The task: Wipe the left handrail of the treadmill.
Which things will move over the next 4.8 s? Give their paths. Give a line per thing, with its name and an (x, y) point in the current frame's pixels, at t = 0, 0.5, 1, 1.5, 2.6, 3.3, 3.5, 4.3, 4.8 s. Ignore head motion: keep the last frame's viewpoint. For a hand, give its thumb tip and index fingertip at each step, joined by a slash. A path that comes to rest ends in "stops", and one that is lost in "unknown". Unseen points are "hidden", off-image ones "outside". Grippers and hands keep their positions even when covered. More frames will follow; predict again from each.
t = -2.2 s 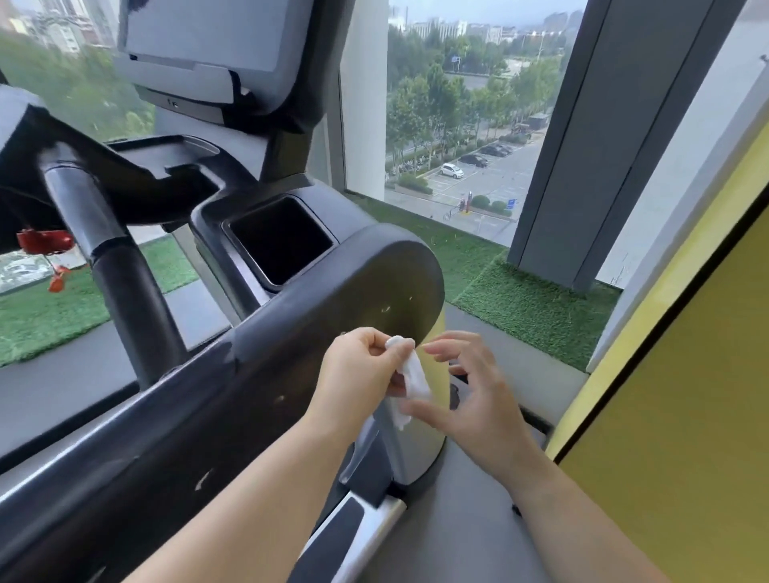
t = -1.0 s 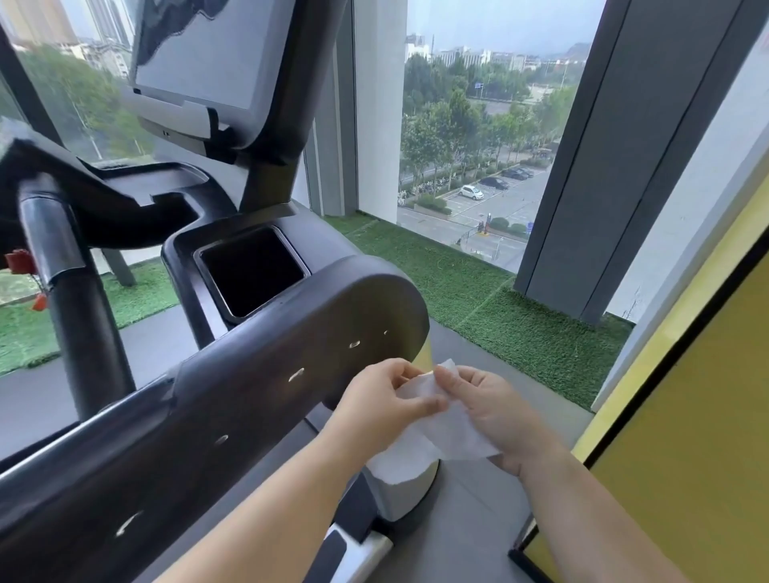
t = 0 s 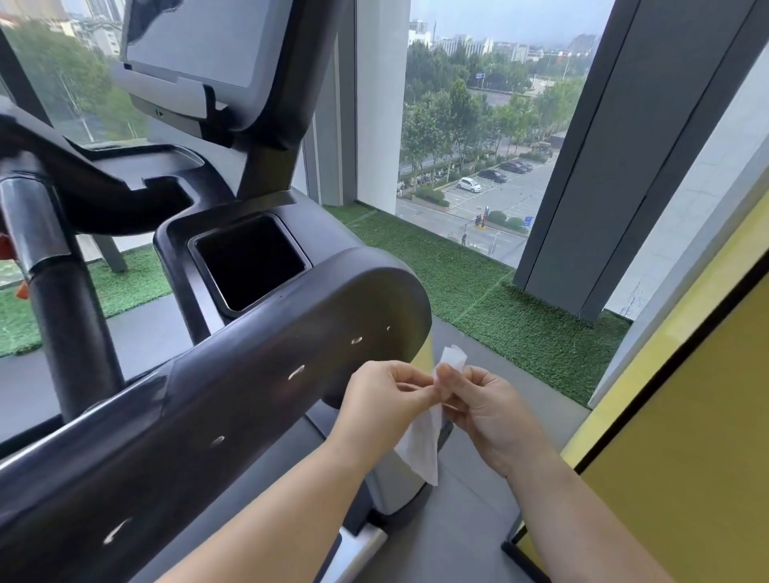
white wet wipe: (427, 427) (434, 390) (451, 378) (448, 399) (422, 397) (424, 418) (440, 415) (420, 381) (443, 342)
left hand: (454, 383)/(441, 386) (422, 374)/(431, 380) (446, 368)/(438, 375) (444, 374)/(448, 382) (404, 331)/(410, 341) (397, 339)/(408, 358) (411, 396)/(376, 324) (418, 371)/(430, 385) (383, 309)/(383, 296)
right hand: (437, 370)/(448, 390) (454, 389)/(447, 380) (461, 393)/(480, 390) (452, 399)/(466, 402) (445, 406)/(443, 369) (447, 390)/(479, 341) (463, 387)/(457, 353) (420, 389)/(424, 387) (454, 329)/(453, 346)

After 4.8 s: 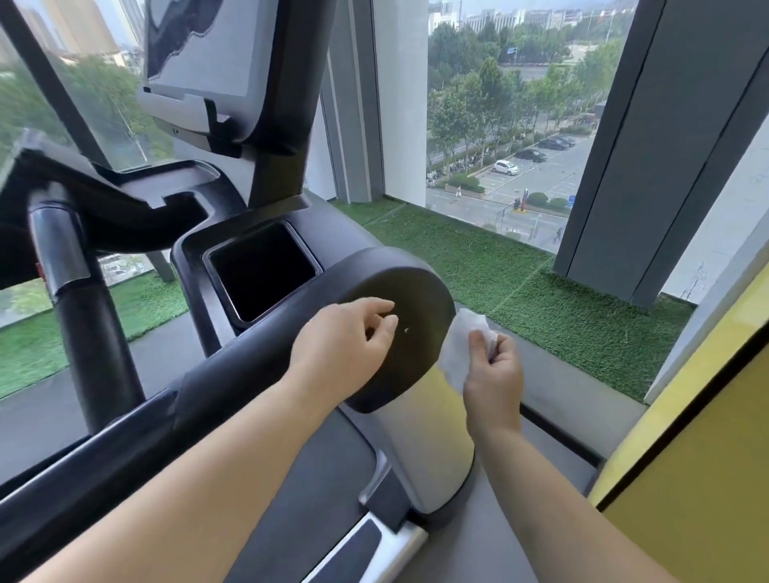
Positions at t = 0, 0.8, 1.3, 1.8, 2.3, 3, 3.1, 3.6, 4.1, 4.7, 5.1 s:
white wet wipe: (463, 344) (419, 315) (432, 321) (421, 329) (411, 334) (420, 316) (412, 322) (441, 304) (427, 279) (427, 278) (414, 277)
left hand: (393, 314)/(394, 300) (375, 327)/(360, 291) (372, 332)/(360, 284) (346, 330)/(355, 288) (346, 328)/(354, 288) (351, 325)/(353, 290) (350, 325)/(352, 289) (346, 328)/(351, 290) (348, 330)/(351, 291) (347, 331)/(349, 296) (341, 307)/(355, 272)
right hand: (474, 329)/(474, 348) (398, 328)/(425, 302) (417, 330)/(443, 313) (400, 334)/(434, 322) (386, 341)/(416, 319) (383, 329)/(416, 307) (381, 340)/(411, 315) (425, 299)/(446, 295) (408, 286)/(432, 266) (405, 287)/(432, 264) (381, 290)/(415, 262)

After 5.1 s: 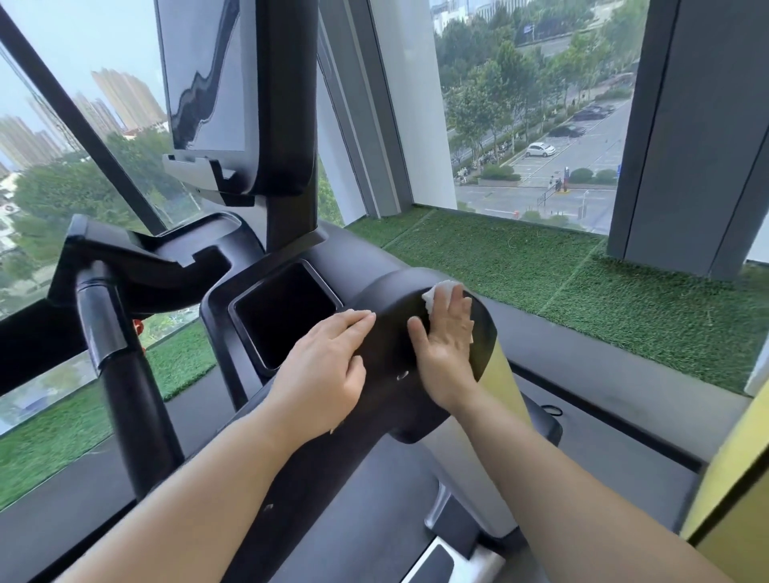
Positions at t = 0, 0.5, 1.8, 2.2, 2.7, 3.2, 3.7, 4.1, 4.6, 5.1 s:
white wet wipe: (439, 297) (428, 313) (435, 310) (448, 340) (442, 376) (447, 359) (409, 363) (387, 370) (417, 336) (374, 344)
left hand: (360, 344)/(372, 303) (353, 374)/(358, 327) (346, 369)/(356, 324) (345, 368)/(355, 327) (346, 369)/(354, 329) (344, 371)/(352, 329) (345, 371)/(353, 327) (346, 369)/(355, 327) (347, 373)/(356, 331) (345, 360)/(357, 315)
right hand: (404, 316)/(438, 280) (405, 342)/(436, 297) (410, 332)/(441, 296) (419, 351)/(457, 330) (429, 381)/(459, 363) (436, 363)/(464, 352) (372, 386)/(420, 348) (353, 406)/(400, 355) (392, 361)/(430, 322) (339, 382)/(382, 326)

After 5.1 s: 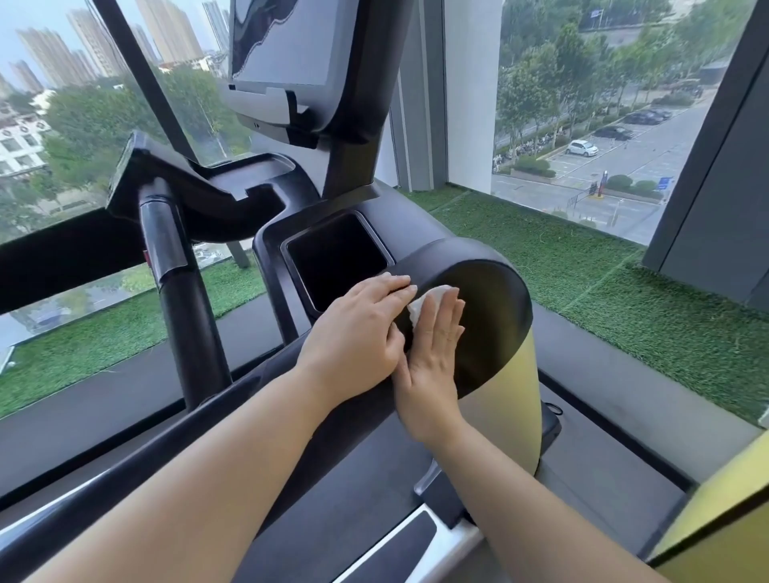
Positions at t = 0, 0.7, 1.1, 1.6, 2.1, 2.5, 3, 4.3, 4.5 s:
white wet wipe: (427, 304) (423, 297) (398, 314) (422, 320) (484, 324) (472, 327) (409, 327) (391, 335) (403, 323)
left hand: (397, 316)/(414, 273) (344, 345)/(369, 320) (344, 346)/(366, 319) (345, 348)/(367, 321) (343, 350)/(365, 323) (344, 350)/(366, 322) (348, 346)/(366, 320) (290, 410)/(316, 359) (288, 406)/(315, 359)
right hand: (388, 336)/(437, 288) (386, 333)/(428, 282) (365, 354)/(403, 295) (401, 351)/(434, 302) (459, 327)/(498, 319) (443, 328)/(487, 320) (376, 359)/(416, 307) (375, 363)/(404, 312) (363, 348)/(416, 305)

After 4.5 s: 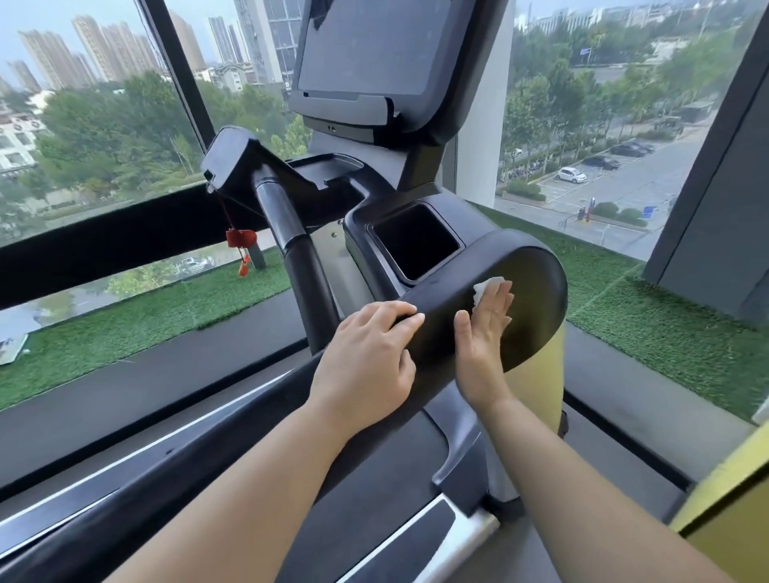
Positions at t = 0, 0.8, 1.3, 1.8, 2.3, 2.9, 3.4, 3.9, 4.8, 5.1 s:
white wet wipe: (485, 290) (442, 314) (437, 335) (445, 332) (470, 297) (447, 344) (484, 332) (513, 336) (460, 363) (458, 362)
left hand: (403, 347)/(417, 314) (406, 343)/(416, 316) (405, 345)/(416, 315) (403, 347)/(415, 318) (402, 347)/(416, 317) (402, 345)/(414, 316) (401, 349)/(413, 319) (403, 348)/(412, 320) (391, 350)/(411, 321) (348, 364)/(362, 338)
right hand: (455, 307)/(491, 278) (415, 345)/(452, 299) (416, 370)/(445, 318) (428, 359)/(456, 313) (455, 316)/(476, 282) (419, 375)/(460, 332) (471, 340)/(502, 327) (504, 328)/(504, 338) (448, 356)/(468, 352) (427, 366)/(454, 350)

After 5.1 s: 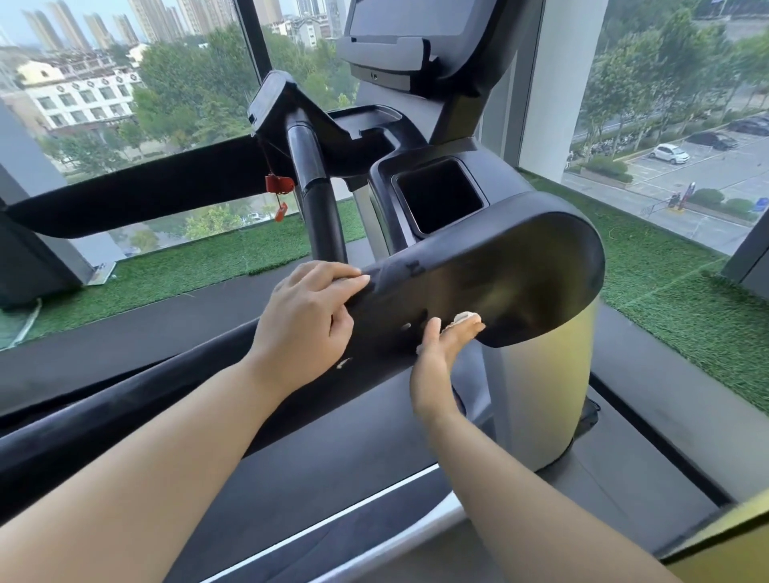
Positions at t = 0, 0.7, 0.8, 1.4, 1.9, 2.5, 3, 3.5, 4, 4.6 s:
white wet wipe: (461, 320) (458, 293) (423, 303) (425, 297) (408, 298) (374, 322) (399, 320) (436, 301) (434, 311) (386, 351)
left hand: (341, 299)/(362, 280) (315, 316)/(330, 292) (315, 316)/(330, 292) (316, 315)/(329, 292) (316, 317)/(329, 294) (317, 319)/(329, 292) (315, 318)/(330, 293) (319, 320)/(329, 295) (321, 330)/(332, 302) (321, 337)/(331, 305)
right hand: (427, 318)/(460, 309) (423, 313)/(468, 285) (388, 330)/(433, 288) (396, 325)/(430, 271) (376, 319)/(418, 269) (346, 356)/(380, 294) (382, 344)/(406, 291) (416, 317)/(454, 282) (403, 320)/(454, 310) (360, 358)/(407, 345)

